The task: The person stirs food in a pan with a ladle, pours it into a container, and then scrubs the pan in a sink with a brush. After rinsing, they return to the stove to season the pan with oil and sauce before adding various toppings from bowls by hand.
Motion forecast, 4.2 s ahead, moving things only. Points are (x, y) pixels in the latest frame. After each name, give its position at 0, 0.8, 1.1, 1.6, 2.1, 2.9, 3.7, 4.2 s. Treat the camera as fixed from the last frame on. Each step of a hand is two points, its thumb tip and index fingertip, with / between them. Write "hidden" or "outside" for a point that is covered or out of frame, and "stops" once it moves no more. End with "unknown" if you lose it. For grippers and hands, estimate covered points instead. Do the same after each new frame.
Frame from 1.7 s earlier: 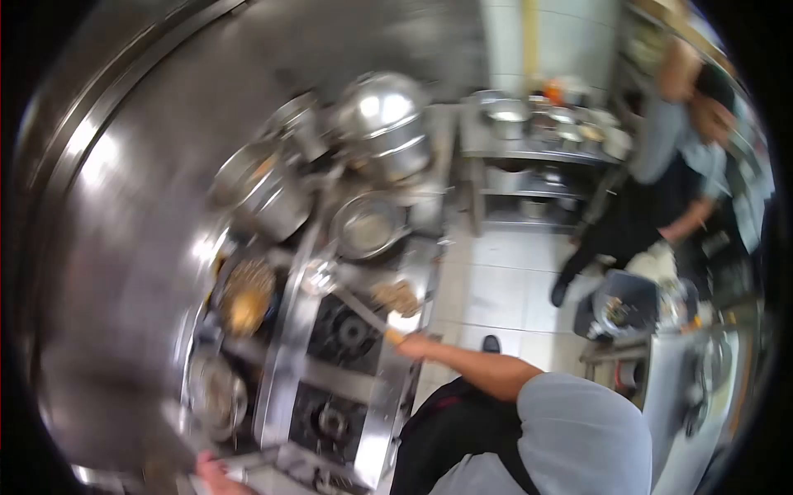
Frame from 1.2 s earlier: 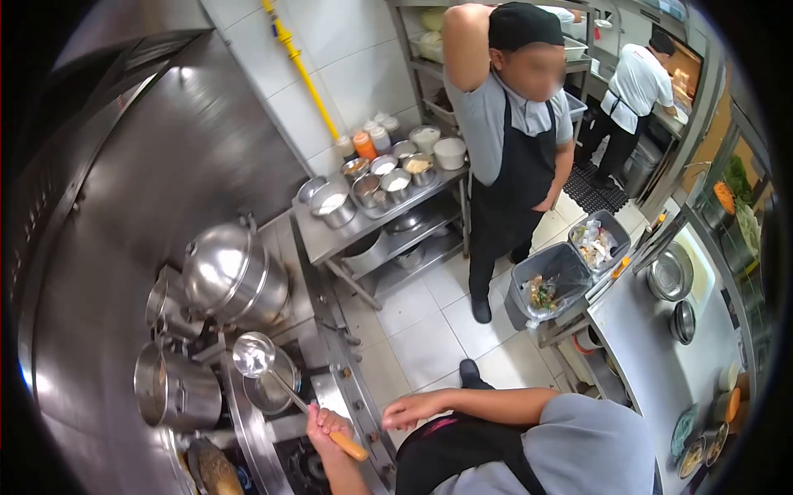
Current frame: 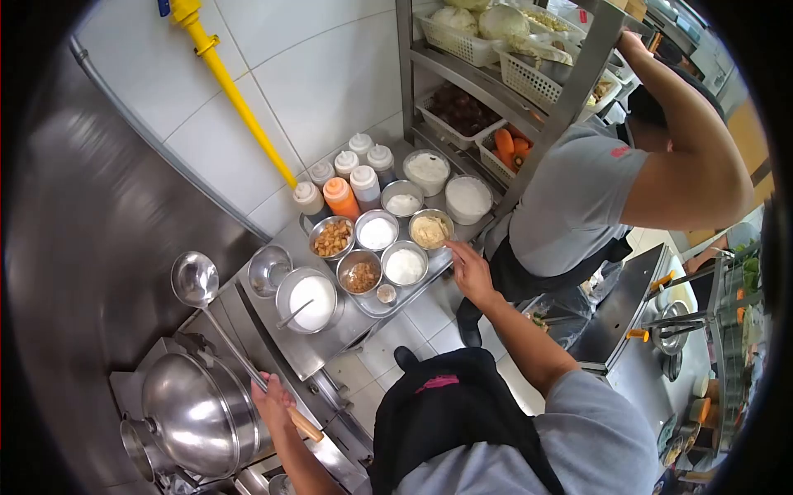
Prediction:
steel ladle with wooden handle: (238, 351) (268, 336) (277, 331) (285, 332) (307, 325) (332, 322) (342, 322) (352, 322)
small metal spoon: (442, 241) (400, 236) (404, 234) (437, 213) (451, 232) (451, 232) stops
left hand: (276, 375)/(269, 378) (302, 378)/(299, 373) (312, 374)/(308, 370) (322, 378)/(318, 373) (344, 380)/(336, 376) (366, 385)/(359, 379) (375, 384)/(367, 379) (379, 382)/(373, 377)
right hand: (456, 254)/(450, 244) (407, 229)/(402, 234) (415, 226)/(406, 232) (457, 221)/(448, 221) (461, 229)/(454, 231) (469, 231)/(459, 234) (473, 233)/(462, 236) (481, 229)/(467, 232)

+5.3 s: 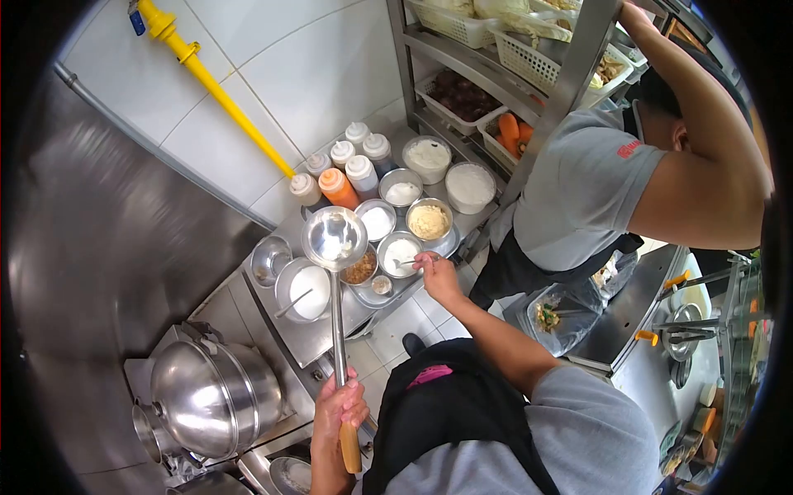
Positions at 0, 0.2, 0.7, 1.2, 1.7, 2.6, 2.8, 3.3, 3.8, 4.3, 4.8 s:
steel ladle with wooden handle: (338, 332) (335, 333) (358, 319) (332, 307) (339, 302) (397, 366) (418, 398) outside outside outside outside
small metal spoon: (413, 261) (424, 255) (432, 198) (416, 192) (408, 200) (423, 267) (423, 267) hidden hidden hidden hidden
left hand: (354, 382)/(355, 376) (356, 384)/(354, 379) (367, 381)/(368, 376) (344, 366)/(343, 360) (353, 354)/(354, 349) (408, 435)/(413, 445) (420, 453)/(426, 460) outside outside outside outside
right hand: (426, 256)/(420, 260) (445, 250)/(436, 257) (458, 196)/(447, 197) (428, 187)/(422, 191) (443, 192)/(428, 198) (488, 304)/(490, 282) (521, 340)/(523, 321) (607, 257)/(618, 229) (552, 458)/(548, 458) (543, 420)/(541, 421) (533, 433)/(531, 431)

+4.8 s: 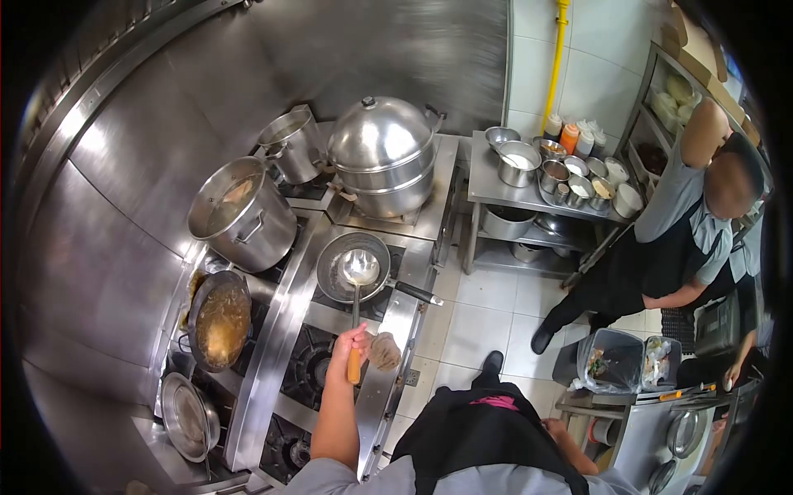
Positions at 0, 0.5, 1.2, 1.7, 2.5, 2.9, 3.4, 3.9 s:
steel ladle with wooden handle: (356, 309) (355, 307) (350, 312) (361, 299) hidden hidden (374, 269) (347, 303)
left hand: (362, 326)/(363, 329) (367, 333)/(366, 329) (366, 327)/(363, 330) (368, 316)/(371, 320) (398, 261)/(398, 266) (404, 249)/(404, 255) (408, 250)/(407, 256) (351, 316)/(350, 324)
right hand: (543, 413)/(540, 413) (553, 414)/(549, 415) (561, 406)/(558, 408) (548, 411)/(544, 413) (526, 430)/(524, 430) (537, 409)/(531, 412) stops

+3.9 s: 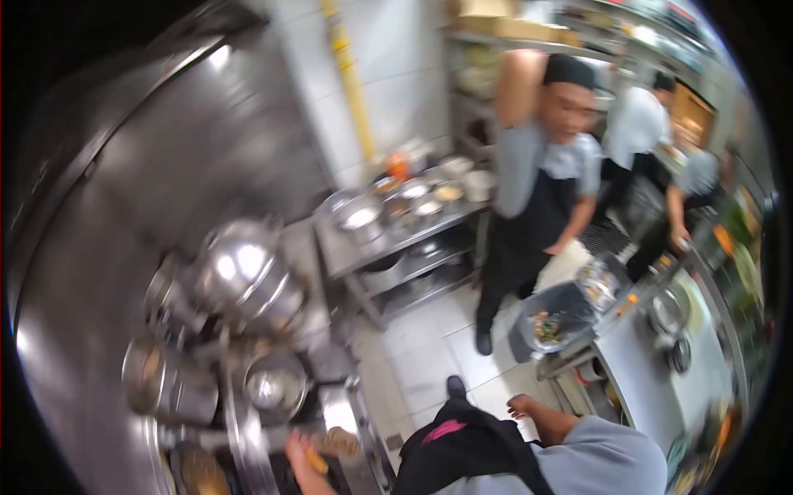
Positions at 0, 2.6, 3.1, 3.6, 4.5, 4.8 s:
steel ladle with wooden handle: (285, 421) (282, 398) (279, 389) (283, 406) (284, 425) (278, 432)
squeeze bottle of brown sauce with tan top: (379, 167) (379, 167) (392, 165) (381, 150) (319, 365) (319, 364)
left hand: (294, 429)/(298, 436) (289, 430)/(296, 427) (304, 393)/(293, 395) (305, 409)/(292, 412) (300, 431)/(292, 426) (298, 439)/(281, 435)
right hand: (507, 407)/(507, 410) (385, 197)/(388, 198) (375, 171)/(396, 157) (368, 157)/(381, 143) (309, 379)/(307, 370) (309, 379)/(309, 364)

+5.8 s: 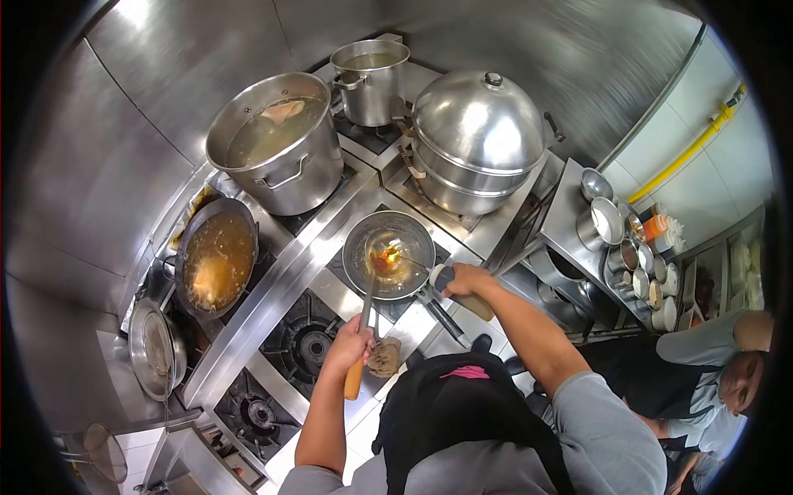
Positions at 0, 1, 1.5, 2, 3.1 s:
steel ladle with wooden handle: (367, 309) (366, 304) (349, 308) (371, 323) (361, 312)
squeeze bottle of brown sauce with tan top: (463, 292) (469, 300) (487, 306) (478, 298) (458, 296)
left hand: (375, 330)/(378, 325) (375, 333)/(364, 314) (355, 341)/(343, 319) (356, 338)/(365, 335) (369, 343)/(360, 321)
right hand: (448, 297)/(457, 272) (458, 315)/(460, 282) (473, 319)/(480, 286) (466, 312)/(473, 280) (445, 307)/(451, 276)

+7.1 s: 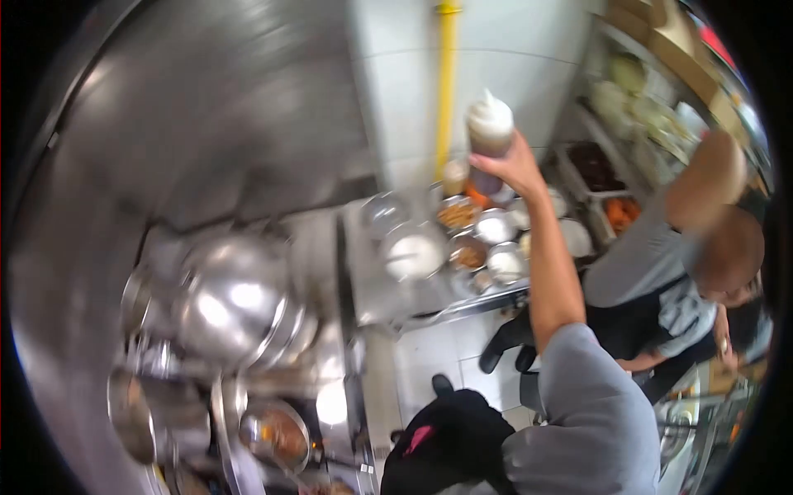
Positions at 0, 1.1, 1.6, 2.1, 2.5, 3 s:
steel ladle with wooden handle: hidden outside (279, 468) (272, 419) (292, 411) (292, 411)
squeeze bottle of dark sauce: hidden (336, 458) (406, 335) (491, 149) (501, 134) (491, 159)

